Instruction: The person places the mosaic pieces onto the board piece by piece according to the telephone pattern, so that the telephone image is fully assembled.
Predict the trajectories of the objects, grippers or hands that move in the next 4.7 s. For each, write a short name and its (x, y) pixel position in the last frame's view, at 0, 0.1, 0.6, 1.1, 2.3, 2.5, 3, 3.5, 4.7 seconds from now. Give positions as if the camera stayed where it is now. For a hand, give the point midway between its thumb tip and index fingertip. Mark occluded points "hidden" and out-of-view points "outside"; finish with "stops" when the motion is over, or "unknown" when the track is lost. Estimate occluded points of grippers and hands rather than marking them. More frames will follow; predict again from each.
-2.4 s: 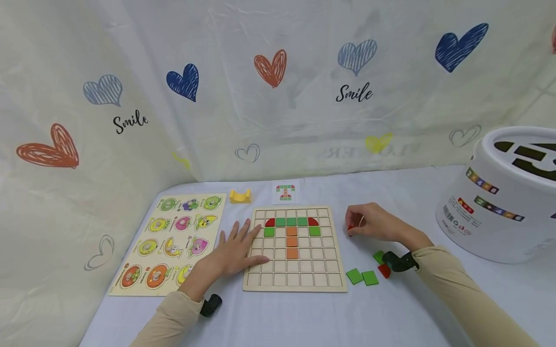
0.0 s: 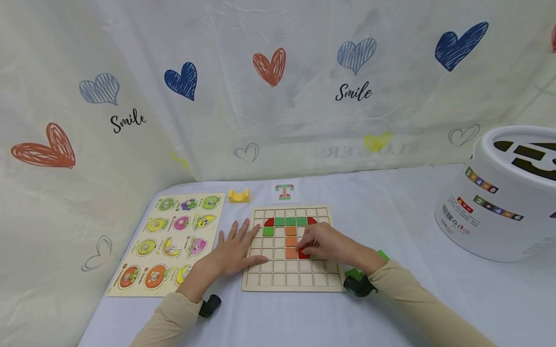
red quarter-circle tile: (384, 271) (384, 271) (384, 271) (384, 271) (379, 273) (379, 273) (378, 273) (381, 277) (375, 261)
right hand: (307, 254) (307, 253) (309, 255) (338, 262) (383, 279) (384, 279) (384, 279) (383, 283) (378, 271)

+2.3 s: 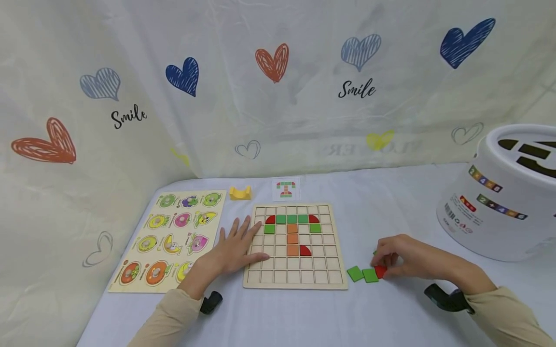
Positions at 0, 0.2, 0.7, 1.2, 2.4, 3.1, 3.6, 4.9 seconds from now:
red quarter-circle tile: (381, 271) (381, 271) (380, 272) (383, 276) (377, 260) (296, 250) (280, 248) (280, 253)
right hand: (385, 277) (386, 278) (386, 277) (385, 281) (379, 270) (302, 252) (286, 249) (286, 254)

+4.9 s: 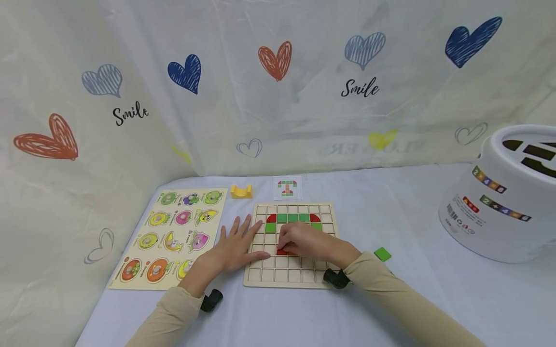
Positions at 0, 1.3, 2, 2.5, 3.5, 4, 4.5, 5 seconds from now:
green square tile: hidden (355, 273) (354, 270) (306, 262) (281, 262) stops
right hand: (287, 253) (358, 280) (358, 277) (312, 263) (287, 261) (287, 262) (289, 266) (331, 254)

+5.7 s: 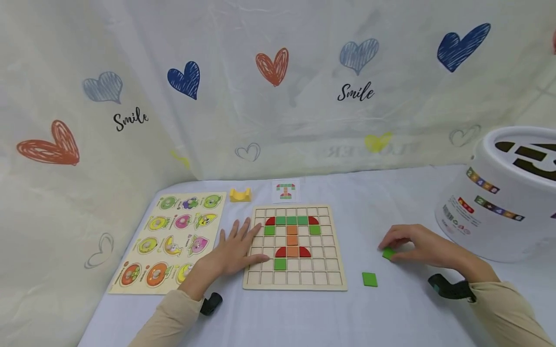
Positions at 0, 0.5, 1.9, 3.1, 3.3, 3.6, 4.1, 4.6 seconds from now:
green square tile: (388, 254) (390, 253) (306, 259) (292, 264) stops
right hand: (392, 258) (394, 257) (312, 260) (299, 265) (300, 265) (301, 267) (331, 274) (376, 285)

